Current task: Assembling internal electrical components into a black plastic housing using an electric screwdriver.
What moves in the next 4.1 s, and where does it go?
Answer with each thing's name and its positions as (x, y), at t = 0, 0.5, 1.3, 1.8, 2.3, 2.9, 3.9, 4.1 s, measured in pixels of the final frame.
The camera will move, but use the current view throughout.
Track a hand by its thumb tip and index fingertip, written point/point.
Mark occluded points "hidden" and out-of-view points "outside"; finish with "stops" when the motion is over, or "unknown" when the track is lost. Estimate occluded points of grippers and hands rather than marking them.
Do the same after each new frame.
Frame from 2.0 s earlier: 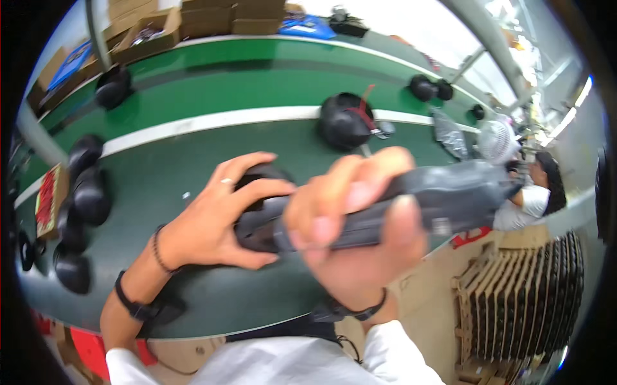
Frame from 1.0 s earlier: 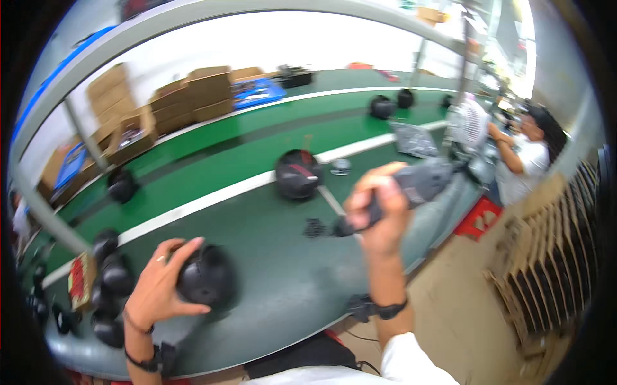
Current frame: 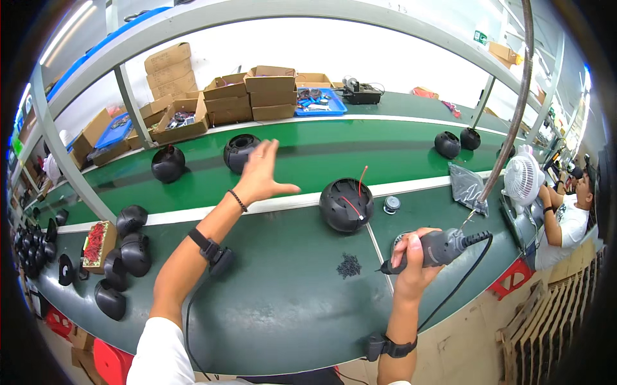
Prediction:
gray electric screwdriver: (427, 251) (428, 245) (422, 253) (409, 255) (395, 257) (375, 309) (335, 310) (338, 312)
round black plastic housing: (347, 204) (330, 208) (245, 276) (245, 272) (246, 271) (260, 276) (264, 278) (268, 279)
left hand: (294, 193)/(272, 138) (331, 234)/(311, 176) (242, 277)/(254, 245) (251, 292)/(256, 241) (253, 292)/(258, 240) (270, 316)/(282, 293) (272, 311)/(277, 304) (274, 311)/(280, 305)
right hand: (413, 236)/(418, 236) (413, 230)/(418, 229) (413, 235)/(416, 232) (402, 240)/(401, 237) (390, 240)/(388, 237) (452, 304)/(421, 287) (416, 317)/(373, 295) (418, 321)/(374, 297)

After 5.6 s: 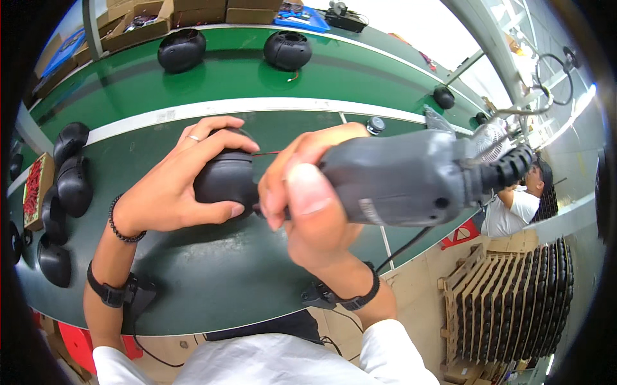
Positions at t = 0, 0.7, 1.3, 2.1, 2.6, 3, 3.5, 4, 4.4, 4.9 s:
gray electric screwdriver: (371, 183) (446, 170) (395, 127) (424, 196) (413, 196) (417, 192) (417, 185) (424, 189) (418, 186) (424, 189)
round black plastic housing: (228, 176) (228, 182) (225, 183) (233, 184) (241, 192) (237, 195) (233, 199) (240, 202) (239, 202) (245, 190)
left hand: (235, 213)/(248, 152) (237, 219)/(251, 152) (235, 219)/(247, 153) (250, 230)/(277, 169) (263, 228)/(265, 216) (261, 207)/(264, 195) (253, 185)/(260, 177) (255, 182)/(266, 172) (248, 176)/(262, 170) (259, 234)/(271, 148)
right hand: (280, 167)/(296, 153) (438, 139)/(433, 133) (382, 105)/(374, 116) (516, 177)/(489, 162) (509, 172)/(479, 156) (519, 187)/(492, 161) (528, 190)/(495, 159) (535, 197)/(502, 165) (537, 198)/(501, 162) (533, 190)/(507, 161)

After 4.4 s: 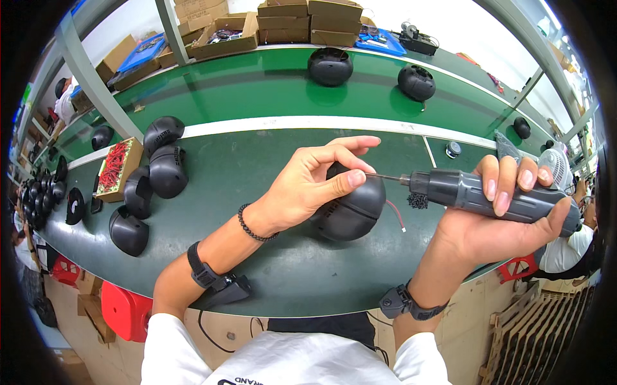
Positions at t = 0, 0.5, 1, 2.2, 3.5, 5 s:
gray electric screwdriver: (487, 195) (491, 200) (469, 198) (452, 211) (474, 227) (480, 263)
round black plastic housing: (350, 201) (349, 195) (356, 192) (358, 184) (348, 177) (361, 212)
left hand: (361, 180)/(370, 177) (354, 233)/(374, 161) (357, 238)/(371, 159) (356, 228)/(354, 140) (352, 225)/(344, 137) (350, 272)/(371, 250)
right hand: (569, 204)/(544, 177) (569, 200)/(547, 176) (541, 175)/(504, 160) (530, 198)/(493, 179) (552, 226)/(528, 199) (553, 265)/(537, 239)

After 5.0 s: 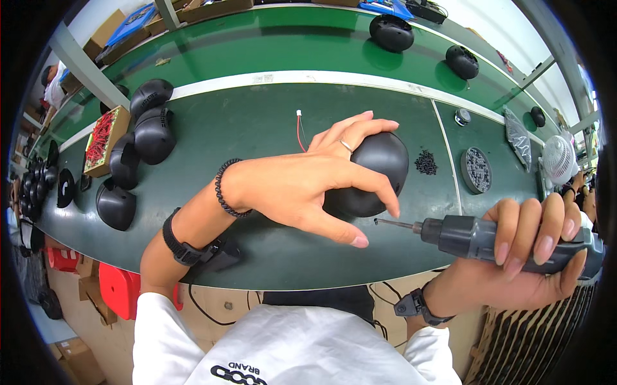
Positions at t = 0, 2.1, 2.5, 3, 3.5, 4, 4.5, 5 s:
gray electric screwdriver: (506, 244) (486, 194) (529, 200) (507, 133) (509, 125) (525, 224) stops
left hand: (357, 243)/(381, 218) (357, 220)/(406, 175) (352, 225)/(398, 168) (354, 224)/(400, 168) (370, 223)/(399, 167) (397, 196)/(393, 164) (392, 193)/(391, 180) (391, 182)/(394, 171)
right hand: (578, 259)/(566, 226) (549, 173)/(514, 164) (576, 186)/(554, 169) (500, 105)/(498, 111) (509, 98)/(506, 103) (591, 245)/(578, 225) (589, 243)/(580, 225) (586, 242)/(578, 222)

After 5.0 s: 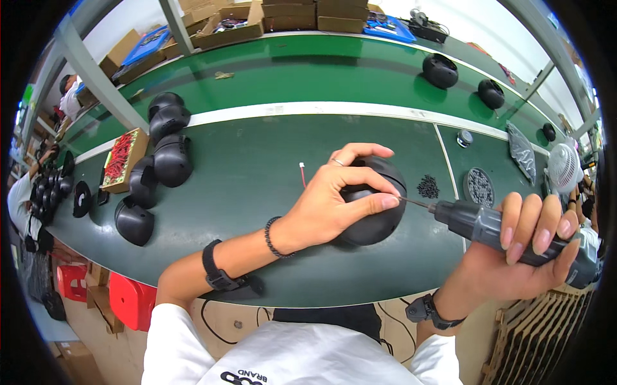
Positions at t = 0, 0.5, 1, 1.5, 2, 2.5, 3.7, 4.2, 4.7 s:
gray electric screwdriver: (511, 234) (506, 233) (513, 235) (515, 234) (511, 233) (508, 221) hidden (461, 207) hidden
round black plastic housing: (371, 202) (371, 207) (376, 209) (376, 209) (374, 206) (377, 207) (393, 215) (391, 204) (334, 196)
left hand: (386, 207)/(389, 196) (392, 209)/(402, 196) (388, 208)/(402, 194) (386, 213)/(396, 200) (384, 214)/(390, 204) (384, 227)/(394, 211) (385, 256)/(409, 192) (393, 247)/(414, 182) (316, 233)/(353, 157)
right hand: (577, 248)/(565, 230) (572, 239)/(561, 223) (583, 246)/(572, 231) (584, 243)/(573, 229) (579, 239)/(566, 228) (586, 206)/(568, 199) unknown

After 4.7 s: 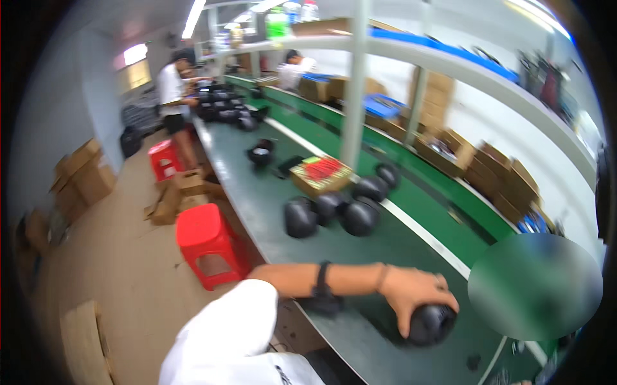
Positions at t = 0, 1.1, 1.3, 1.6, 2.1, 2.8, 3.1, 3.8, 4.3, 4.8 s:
round black plastic housing: (430, 321) (466, 218) stops
curved black plastic cover: (388, 175) (388, 175) (391, 174) (409, 170) (333, 182) (333, 187) stops
black half shell with speaker: (261, 153) (261, 153) (261, 153) (261, 153) (261, 153) (261, 153) (261, 153) (261, 153) (238, 163) (244, 148)
left hand: (398, 333)/(455, 307) (391, 219)/(394, 198) (397, 188)/(392, 160) (408, 186)/(412, 158) (324, 215)/(333, 178) (135, 294)/(136, 297) (104, 264)/(105, 270) (160, 221)/(162, 226) (193, 145)/(205, 144) (236, 160)/(255, 142)
right hand: outside/(523, 381) (371, 372)/(400, 354) (361, 365)/(395, 346) (361, 373)/(395, 355) (353, 238)/(379, 236) (238, 182)/(266, 178) (225, 193)/(255, 183) (223, 183)/(249, 162) (225, 175)/(228, 171) (233, 148)/(238, 143)

